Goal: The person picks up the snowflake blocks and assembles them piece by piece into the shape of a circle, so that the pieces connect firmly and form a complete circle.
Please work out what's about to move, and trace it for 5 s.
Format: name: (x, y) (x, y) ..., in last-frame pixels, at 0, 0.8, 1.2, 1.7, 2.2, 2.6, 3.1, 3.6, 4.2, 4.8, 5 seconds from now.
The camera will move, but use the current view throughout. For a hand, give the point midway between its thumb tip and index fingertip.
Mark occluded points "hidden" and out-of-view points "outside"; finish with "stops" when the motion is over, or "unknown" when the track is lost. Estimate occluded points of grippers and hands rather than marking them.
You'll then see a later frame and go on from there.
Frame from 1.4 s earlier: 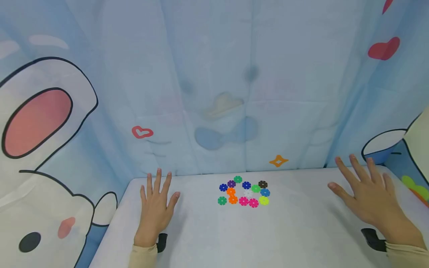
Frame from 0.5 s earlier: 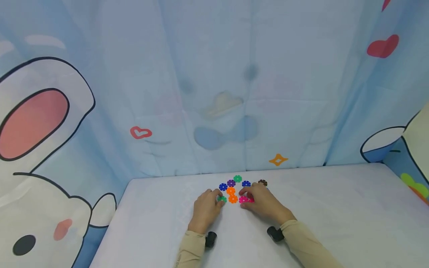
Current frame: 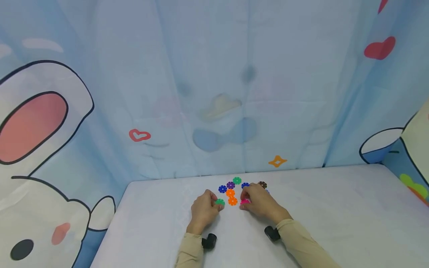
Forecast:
green snowflake block: (220, 202) (224, 196) (230, 190) (236, 189) (237, 188) (238, 191) (238, 193) (233, 190) (233, 190) (233, 186) (234, 186)
pink snowflake block: (245, 202) (247, 186) (251, 177) (244, 183) (246, 184) (245, 186) (244, 188) (238, 183) (238, 183) (240, 182) (243, 182)
pink snowflake block: (254, 205) (254, 205) (254, 205) (254, 205) (254, 205) (254, 205) (254, 205) (254, 205) (254, 205) (254, 176) (253, 176)
left hand: (231, 201) (235, 193) (243, 189) (247, 188) (247, 188) (249, 188) (249, 189) (244, 188) stops
right hand: (252, 202) (262, 185) (265, 177) (258, 181) (259, 182) (258, 184) (257, 184) (261, 193) (264, 204) (268, 173) (267, 174)

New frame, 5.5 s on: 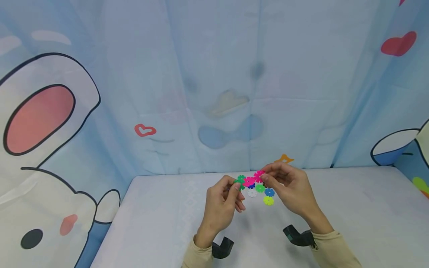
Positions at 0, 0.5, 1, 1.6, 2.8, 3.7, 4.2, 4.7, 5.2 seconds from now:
green snowflake block: (241, 185) (242, 185) (243, 186) (236, 187) (243, 202) (244, 204) (247, 208) (246, 209) (245, 212)
pink snowflake block: (249, 182) (250, 183) (251, 184) (248, 183) (240, 192) (243, 195) (246, 198) (245, 200) (244, 202)
pink snowflake block: (259, 176) (258, 179) (258, 180) (254, 180) (238, 183) (241, 186) (245, 188) (246, 190) (245, 193)
yellow snowflake block: (269, 200) (269, 200) (269, 200) (269, 200) (268, 198) (258, 180) (254, 181) (253, 182) (251, 185)
right hand: (273, 175) (271, 176) (272, 178) (268, 178) (279, 199) (271, 177) (265, 179) (266, 181) (263, 182)

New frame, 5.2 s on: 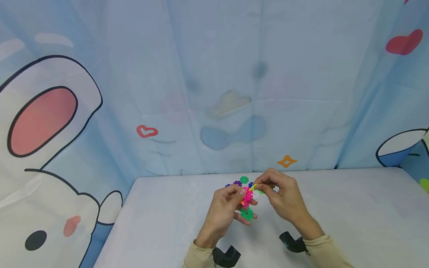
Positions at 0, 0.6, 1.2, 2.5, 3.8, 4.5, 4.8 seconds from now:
green snowflake block: (247, 214) (239, 210) (226, 205) (237, 211) (239, 214) (246, 220) (246, 225)
pink snowflake block: (246, 204) (239, 201) (224, 195) (236, 203) (239, 206) (243, 211) (241, 216)
pink snowflake block: (247, 195) (240, 192) (225, 187) (237, 195) (241, 197) (243, 202) (240, 207)
yellow snowflake block: (253, 187) (246, 184) (229, 178) (242, 186) (245, 191) (245, 192) (239, 191)
orange snowflake block: (240, 200) (240, 200) (239, 201) (255, 179) (251, 183) (250, 184) (244, 189)
left hand: (260, 190) (251, 188) (235, 183) (248, 188) (253, 190) (254, 188) (256, 188)
right hand: (266, 184) (259, 182) (250, 211) (267, 175) (265, 181) (263, 179) (259, 182)

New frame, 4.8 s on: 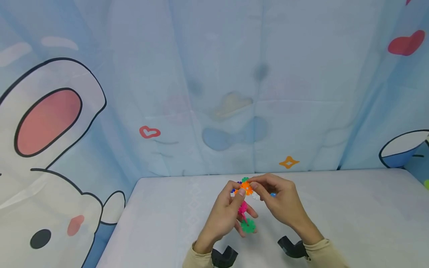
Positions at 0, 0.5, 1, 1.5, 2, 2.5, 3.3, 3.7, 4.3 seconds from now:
green snowflake block: (248, 226) (240, 218) (239, 213) (236, 211) (236, 212) (239, 212) (253, 221) (254, 225) (251, 229)
pink snowflake block: (243, 217) (234, 211) (231, 206) (228, 205) (229, 206) (231, 206) (245, 214) (246, 217) (244, 220)
pink snowflake block: (242, 208) (231, 203) (227, 200) (223, 199) (224, 199) (226, 200) (238, 206) (240, 208) (238, 211)
yellow snowflake block: (240, 192) (230, 191) (225, 188) (222, 188) (222, 188) (225, 189) (238, 195) (240, 198) (240, 200)
orange snowflake block: (246, 188) (232, 182) (226, 180) (223, 179) (223, 180) (225, 180) (238, 186) (242, 189) (242, 190)
orange snowflake block: (239, 193) (239, 193) (239, 193) (246, 206) (253, 205) (257, 206) (252, 179) (251, 180) (249, 185)
left hand: (258, 189) (245, 183) (237, 180) (233, 180) (234, 180) (236, 182) (250, 187) (252, 188) (252, 190)
right hand: (260, 183) (260, 179) (252, 195) (254, 207) (259, 206) (263, 206) (265, 177) (265, 179) (263, 182)

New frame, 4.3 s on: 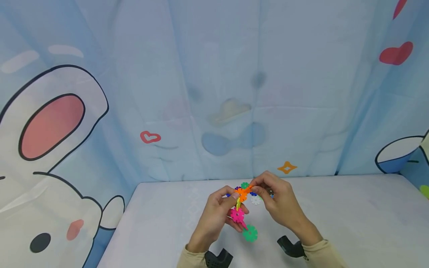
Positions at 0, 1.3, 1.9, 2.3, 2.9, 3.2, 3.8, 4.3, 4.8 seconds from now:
green snowflake block: (250, 234) (232, 214) (232, 214) (233, 215) (237, 221) (235, 224) (230, 226) stops
pink snowflake block: (243, 225) (224, 209) (225, 209) (226, 210) (231, 215) (229, 217) (225, 218) (223, 220) (222, 220)
pink snowflake block: (237, 216) (217, 203) (218, 204) (219, 204) (224, 208) (224, 210) (220, 210) stops
yellow snowflake block: (239, 205) (215, 193) (216, 195) (218, 195) (224, 199) (225, 200) (222, 201) stops
orange snowflake block: (241, 195) (215, 186) (216, 186) (217, 187) (224, 191) (225, 192) (225, 192) (225, 193) (223, 194)
orange snowflake block: (248, 190) (218, 179) (220, 179) (221, 180) (229, 184) (231, 185) (232, 187) (232, 190) (229, 191)
dark blue snowflake block: (230, 193) (230, 193) (232, 202) (237, 204) (251, 189) (249, 182) (239, 186) (238, 187) (235, 189)
left hand: (251, 195) (226, 184) (227, 185) (229, 185) (235, 190) stops
right hand: (262, 187) (247, 197) (244, 203) (247, 204) (263, 184) (263, 179) (254, 181) (253, 183) (251, 186)

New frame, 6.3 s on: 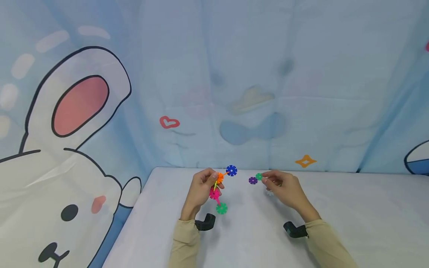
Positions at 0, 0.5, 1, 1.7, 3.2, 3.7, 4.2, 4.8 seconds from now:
green snowflake block: (222, 208) (217, 206) (213, 204) (212, 209) (224, 210) (228, 213) (229, 214) (235, 215)
pink snowflake block: (218, 201) (214, 200) (212, 198) (210, 202) (220, 204) (223, 207) (224, 208) (229, 209)
pink snowflake block: (214, 193) (211, 193) (211, 193) (208, 196) (217, 197) (219, 200) (221, 201) (223, 203)
orange snowflake block: (219, 178) (214, 178) (216, 180) (213, 181) (218, 183) (220, 185) (224, 188) (225, 189)
purple snowflake block: (253, 180) (253, 180) (253, 179) (259, 188) (239, 172) stops
left hand: (231, 176) (225, 175) (226, 175) (224, 174) (235, 170) (238, 173) (241, 174) (242, 174)
right hand: (273, 177) (262, 179) (263, 184) (264, 188) (252, 173) stops

